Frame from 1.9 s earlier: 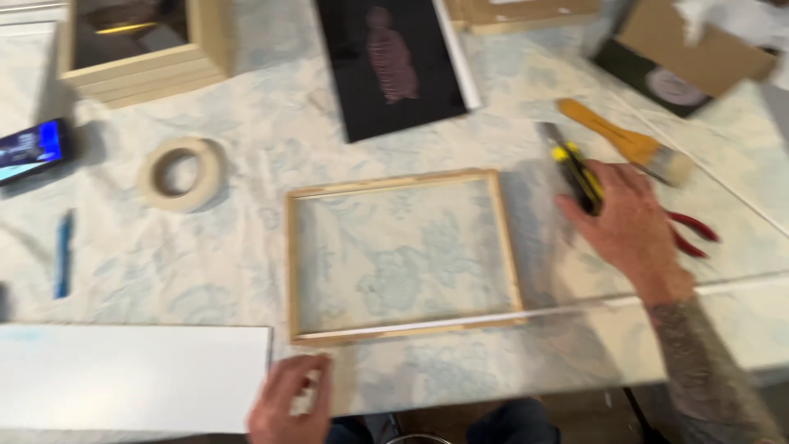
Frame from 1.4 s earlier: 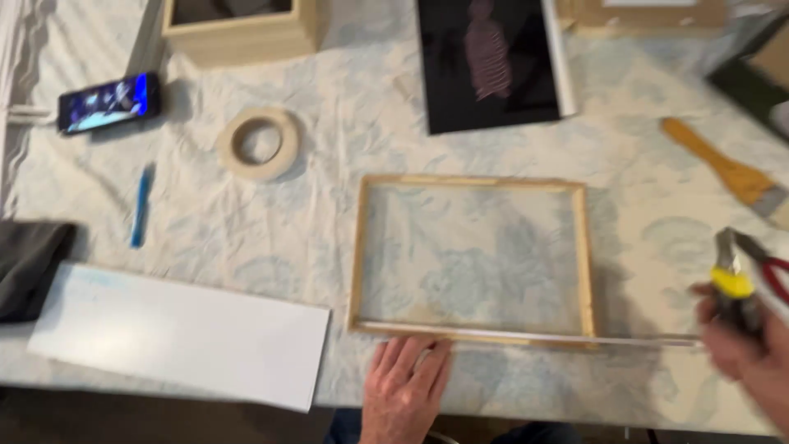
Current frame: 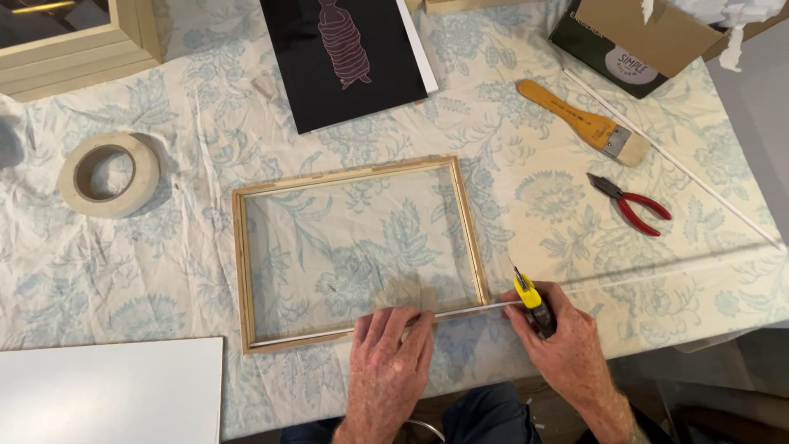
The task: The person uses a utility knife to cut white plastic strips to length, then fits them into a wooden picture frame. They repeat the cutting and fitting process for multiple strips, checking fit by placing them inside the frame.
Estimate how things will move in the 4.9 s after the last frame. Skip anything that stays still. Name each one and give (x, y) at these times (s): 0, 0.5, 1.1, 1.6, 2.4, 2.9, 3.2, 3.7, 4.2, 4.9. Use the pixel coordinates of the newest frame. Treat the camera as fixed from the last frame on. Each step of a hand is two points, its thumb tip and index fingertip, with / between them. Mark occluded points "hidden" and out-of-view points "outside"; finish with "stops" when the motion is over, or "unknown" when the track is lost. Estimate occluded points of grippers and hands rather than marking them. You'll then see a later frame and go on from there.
yellow and black utility knife: (534, 307) (564, 319) (570, 381) (629, 399) (514, 358) (515, 355) (518, 360) (545, 361) (591, 331) (530, 304)
left hand: (427, 322)/(432, 313) (470, 315)/(479, 308) (464, 311)/(472, 306) (462, 312)/(473, 308) (463, 316)/(479, 302) (463, 319)/(477, 302) (470, 327)/(476, 301) (468, 307)/(470, 309) (474, 316)/(476, 300) (344, 344)/(350, 321)
right hand: (509, 312)/(512, 298) (532, 328)/(548, 297) (611, 412)/(590, 389) (659, 408)/(620, 435) (498, 399)/(506, 383) (503, 396)/(507, 378) (507, 399)/(511, 386) (545, 432)/(546, 387) (553, 358)/(557, 356) (517, 342)/(509, 311)

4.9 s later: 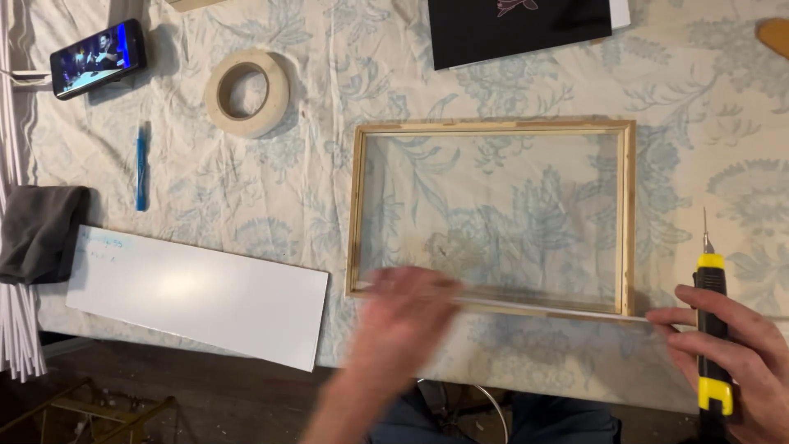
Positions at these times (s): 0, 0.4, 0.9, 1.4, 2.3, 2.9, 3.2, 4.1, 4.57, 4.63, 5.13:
yellow and black utility knife: (713, 327) (709, 325) (701, 326) (701, 326) (692, 320) (729, 410) (666, 395) (648, 380) (655, 383) (652, 382) (652, 400)
long white plastic strip: (660, 321) (656, 319) (660, 321) (674, 323) (670, 313) (686, 317) (697, 314) (697, 321) stops
left hand: (454, 308)/(466, 287) (362, 298)/(365, 274) (362, 293)/(369, 278) (372, 297)/(370, 293) (609, 311)/(621, 309) (608, 305)/(607, 314) (619, 302)/(604, 319) (600, 315)/(615, 319) (605, 316)/(619, 316) (607, 318)/(622, 315) (612, 312)/(617, 319)
right hand: (665, 362)/(670, 325) (663, 360)/(668, 325) (660, 349)/(664, 329) (663, 342)/(662, 329) (663, 339)/(656, 320) outside/(715, 403) outside/(651, 394) (626, 417)/(626, 432) (635, 415)/(641, 411) (630, 419)/(640, 410) (630, 434)/(643, 422)

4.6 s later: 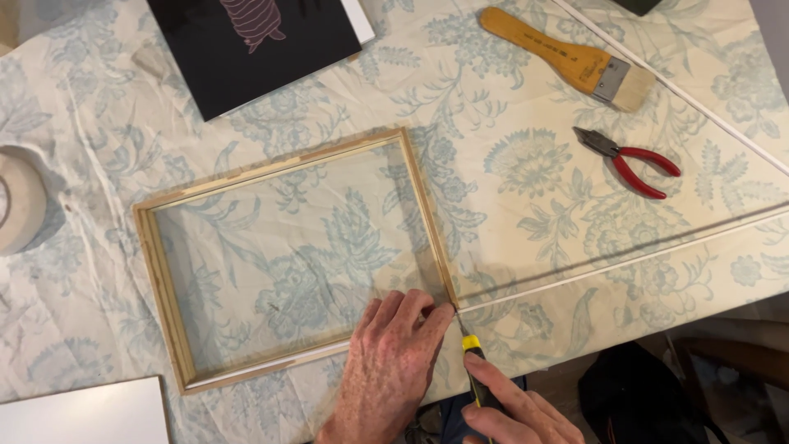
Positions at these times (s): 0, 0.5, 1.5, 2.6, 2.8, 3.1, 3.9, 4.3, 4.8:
yellow and black utility knife: (480, 374) (483, 391) hidden (523, 425) (523, 426) (522, 428) (517, 419) (517, 415) (521, 410)
long white plastic strip: (499, 300) (498, 304) (560, 333) (551, 338) (551, 340) (553, 342) (567, 342) (568, 351) (577, 345)
left hand: (430, 326)/(442, 318) (430, 321)/(435, 326) (482, 361)/(485, 347) (482, 359)/(481, 355) (480, 357)/(481, 357) (480, 358)/(482, 355) (473, 370)/(484, 362) (480, 406)/(488, 390) (491, 428)/(515, 394)

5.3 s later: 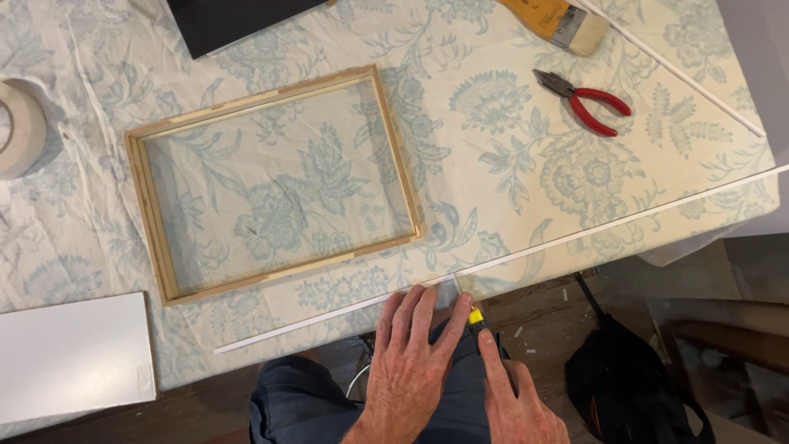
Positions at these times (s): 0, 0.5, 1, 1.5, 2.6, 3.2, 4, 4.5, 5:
yellow and black utility knife: (485, 343) (484, 342) (484, 342) (481, 344) (576, 331) (548, 159) (517, 185) stops
long white plastic strip: (518, 254) (521, 253) (533, 251) (632, 218) stops
short white plastic strip: hidden hidden hidden (336, 315) (329, 309) (320, 311) outside outside outside
left hand: (448, 328)/(467, 298) (448, 327)/(466, 296) (441, 326)/(463, 294) (443, 300)/(467, 273) (429, 287)/(453, 266) (385, 298)/(391, 305) (394, 410)/(418, 393) outside outside
right hand: (496, 384)/(485, 335) (492, 385)/(484, 334) (490, 386)/(482, 335) (477, 387)/(478, 329) (546, 368)/(586, 304) (536, 186)/(560, 146) (385, 425)/(373, 390) outside outside

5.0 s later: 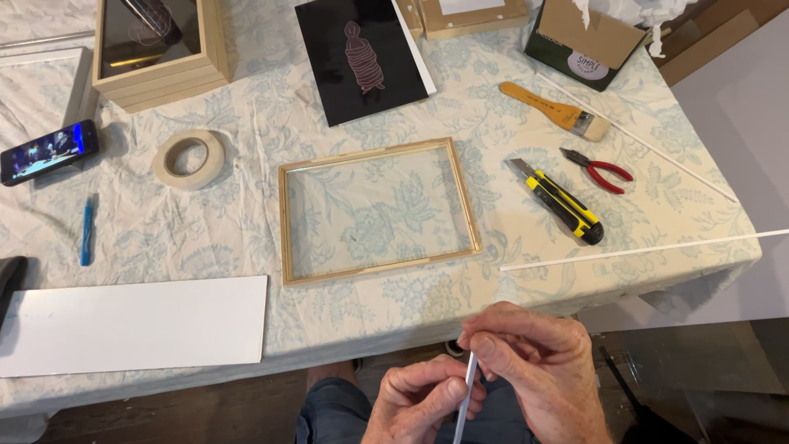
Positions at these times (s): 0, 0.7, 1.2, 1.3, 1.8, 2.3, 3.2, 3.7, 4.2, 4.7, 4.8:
short white plastic strip: (465, 407) (443, 407) (450, 402) (450, 402) (447, 401) (452, 402) (444, 382) stops
left hand: (460, 383)/(474, 372) (445, 380)/(458, 369) (447, 387)/(461, 379) (448, 387)/(463, 376) (443, 388)/(456, 377) (449, 385)/(458, 364) (443, 360)/(452, 340) stops
right hand: (474, 342)/(465, 329) (458, 347)/(445, 333) (458, 347)/(448, 321) (459, 349)/(451, 319) (451, 345)/(460, 312) (441, 352)/(448, 335) (439, 315)/(449, 308) (440, 314)/(447, 307) (437, 317)/(445, 309) stops

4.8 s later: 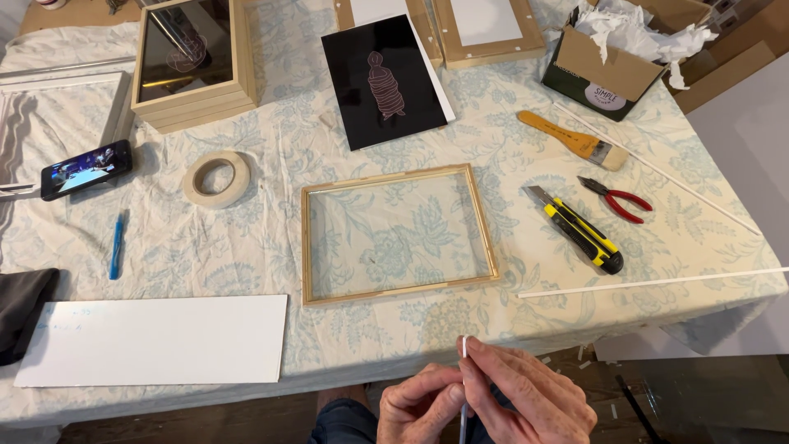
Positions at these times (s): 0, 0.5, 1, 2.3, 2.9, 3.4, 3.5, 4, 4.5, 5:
right hand: (462, 352)/(471, 344) (462, 350)/(472, 345) (461, 346)/(473, 347) (462, 362)/(469, 354) (465, 362)/(470, 356) (464, 361)/(470, 354) (463, 363)/(469, 355) (468, 370)/(471, 362) (470, 365)/(476, 358) (468, 373)/(470, 363)

